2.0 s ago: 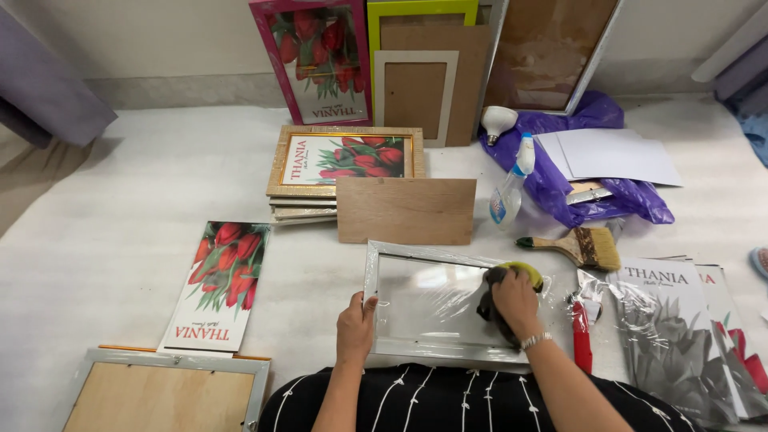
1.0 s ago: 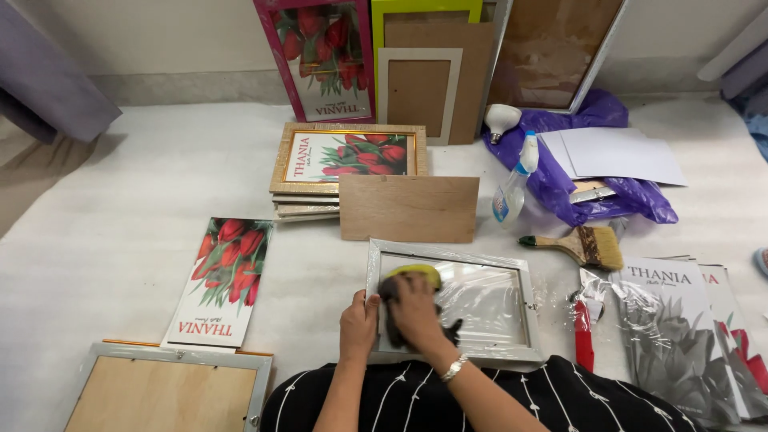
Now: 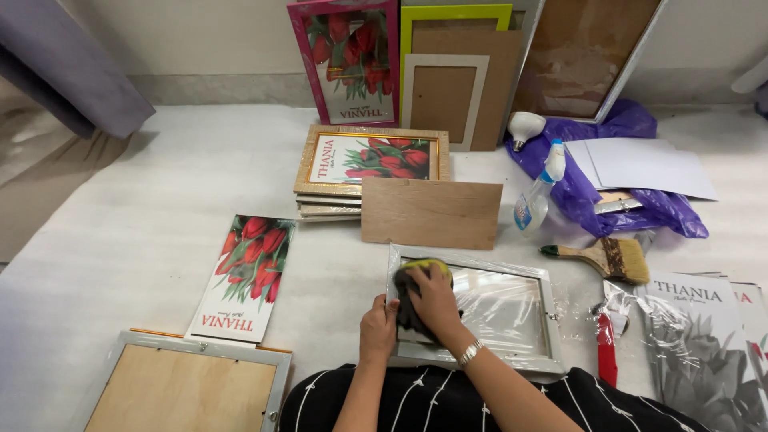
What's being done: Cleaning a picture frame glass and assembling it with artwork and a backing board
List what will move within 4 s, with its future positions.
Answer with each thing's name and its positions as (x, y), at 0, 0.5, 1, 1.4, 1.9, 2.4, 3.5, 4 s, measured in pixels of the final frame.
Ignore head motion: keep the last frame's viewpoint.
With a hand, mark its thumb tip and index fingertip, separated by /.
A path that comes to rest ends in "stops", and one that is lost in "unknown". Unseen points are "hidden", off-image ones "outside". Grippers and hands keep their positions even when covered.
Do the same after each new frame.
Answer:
dark grey and yellow cloth: (416, 296) (427, 287) (530, 326) (529, 333) (337, 276) (311, 301) stops
wide wooden paintbrush: (606, 258) (606, 258) (606, 258) (606, 258) (606, 258) (606, 258) (449, 269) (504, 279)
left hand: (397, 300)/(387, 299) (396, 296)/(392, 302) (394, 295)/(392, 301) (393, 294)/(390, 301) (388, 301)/(385, 307) (387, 300)/(381, 299) (371, 289)/(373, 300) (375, 292)/(383, 307)
right hand: (411, 291)/(409, 271) (422, 282)/(418, 265) (534, 326)/(526, 302) (538, 325)/(525, 305) (347, 252)/(361, 235) (506, 260)/(504, 253) (476, 254)/(485, 248) (532, 263)/(534, 261)

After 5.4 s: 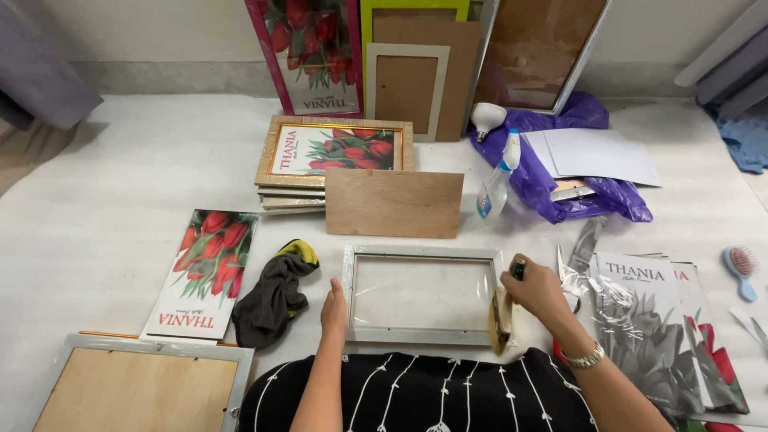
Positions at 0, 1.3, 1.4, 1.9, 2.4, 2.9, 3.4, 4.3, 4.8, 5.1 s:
wide wooden paintbrush: (505, 306) (555, 239) stops
black-and-white tulip print sheet: (643, 332) (643, 332) (643, 332) (643, 332) (643, 332) (643, 332) (643, 332) (667, 317) (642, 308) (458, 278)
left hand: (333, 276)/(340, 290) (338, 278)/(348, 294) (339, 279)/(348, 296) (352, 281)/(339, 287) (351, 286)/(331, 286) (353, 288)/(338, 287) (354, 288)/(340, 287) (353, 288)/(342, 285) (353, 287)/(343, 283) (347, 280)/(367, 294)
right hand: (498, 278)/(512, 279) (514, 239)/(513, 226) (509, 237)/(514, 224) (550, 312)/(550, 307) (600, 317)/(604, 296) (640, 331)/(662, 332) (666, 347)/(692, 362) (741, 341)/(740, 348) (675, 292)/(679, 287) (514, 309)/(507, 296)

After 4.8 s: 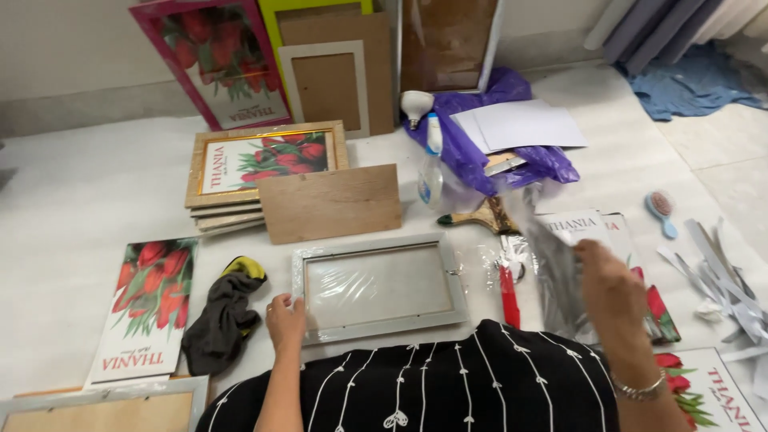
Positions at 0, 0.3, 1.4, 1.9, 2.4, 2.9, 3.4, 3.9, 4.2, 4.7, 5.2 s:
black-and-white tulip print sheet: (559, 270) (386, 275) (377, 291) stops
clear plastic film: (510, 263) (510, 263) (510, 263) (510, 263) (510, 263) (510, 263) (518, 262) (522, 257) (506, 219) (388, 263) (366, 296)
left hand: (299, 301)/(290, 298) (288, 296)/(313, 305) (310, 325)/(300, 316) (318, 325)/(314, 296) (314, 325)/(312, 296) (320, 318)/(306, 289) (315, 317)/(299, 292) (313, 318)/(297, 294) (312, 318)/(296, 296) (302, 304)/(290, 291) (312, 324)/(302, 285)
right hand: (583, 250)/(586, 244) (442, 294)/(432, 284) (416, 322)/(414, 309) (423, 317)/(421, 299) (421, 315)/(418, 298) (533, 285)/(540, 285) (516, 285)/(525, 287) (538, 261)/(553, 244) (494, 247)/(495, 225) (389, 281)/(371, 262) (359, 327)/(347, 310)

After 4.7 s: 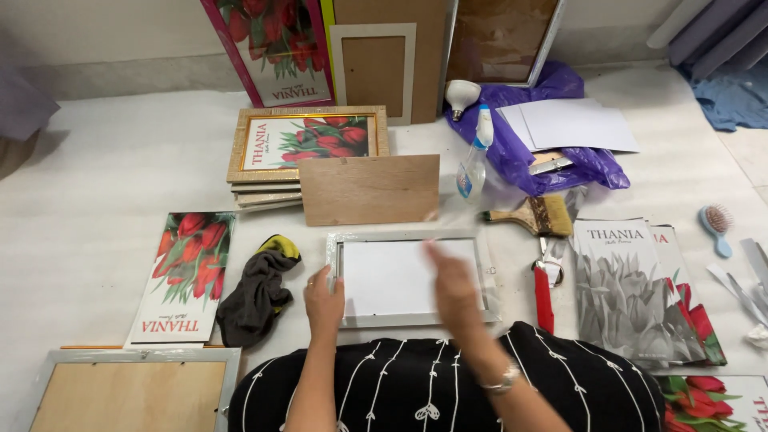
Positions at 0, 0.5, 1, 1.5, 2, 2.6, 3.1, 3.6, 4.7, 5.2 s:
clear plastic film: (446, 250) (411, 281) stops
plywood backing board: (371, 190) (371, 190) (371, 190) (371, 190) (371, 190) (371, 190) (376, 200) (394, 269) (426, 273) (432, 268)
left hand: (342, 281)/(331, 268) (351, 302)/(344, 263) (341, 289)/(346, 269) (353, 290)/(349, 267) (346, 292)/(344, 267) (340, 280)/(323, 266) (336, 274)/(321, 264) (303, 277)/(315, 273) (341, 287)/(339, 269) (332, 280)/(339, 266)
right hand: (440, 268)/(425, 247) (400, 311)/(389, 292) (474, 298)/(476, 276) (475, 298)/(473, 277) (474, 297)/(471, 277) (442, 199)/(453, 182) (433, 192)/(433, 190) (445, 316)/(452, 303) (506, 309)/(521, 262) (516, 288)/(521, 281)

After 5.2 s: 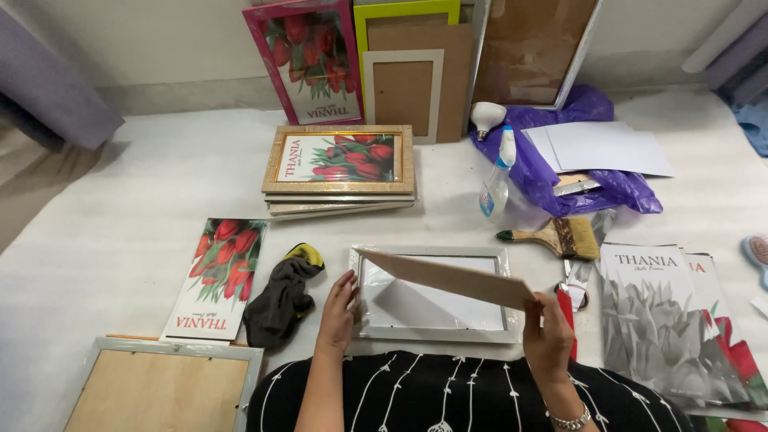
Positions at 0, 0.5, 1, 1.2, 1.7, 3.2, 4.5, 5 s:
plywood backing board: (444, 278) (462, 282) (458, 292) (454, 290) (448, 289) (431, 290) stops
left hand: (348, 285)/(355, 273) (377, 302)/(378, 291) (366, 308)/(351, 287) (363, 310)/(350, 287) (362, 307)/(350, 287) (366, 303)/(359, 279) (386, 322)/(362, 283) (438, 328)/(441, 326)
right hand: (527, 303)/(531, 296) (541, 294)/(540, 291) (531, 294)/(537, 284) (506, 302)/(534, 279) (499, 298)/(527, 280) (473, 305)/(502, 286) (481, 329)/(484, 299) (484, 330)/(488, 301)

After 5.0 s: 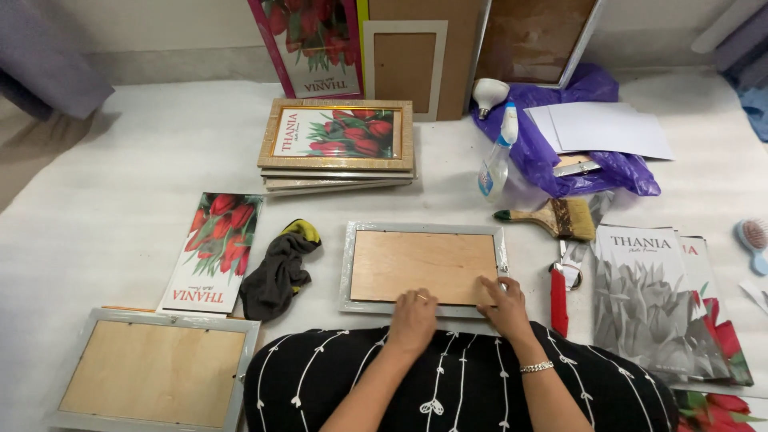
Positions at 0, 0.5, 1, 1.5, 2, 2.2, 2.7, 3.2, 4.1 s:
left hand: (430, 306)/(433, 304) (457, 322)/(457, 305) (458, 323)/(458, 304) (456, 323)/(458, 301) (390, 283)/(386, 270) (356, 284)/(337, 282) (361, 288)/(340, 285) (391, 301)/(385, 278) (388, 298)/(383, 281)
right hand: (475, 308)/(480, 280) (477, 303)/(479, 280) (477, 304)/(479, 283) (494, 299)/(491, 289) (508, 296)/(501, 286) (503, 294)/(511, 276) (499, 291)/(504, 270) (464, 303)/(469, 299) (465, 303)/(469, 298)

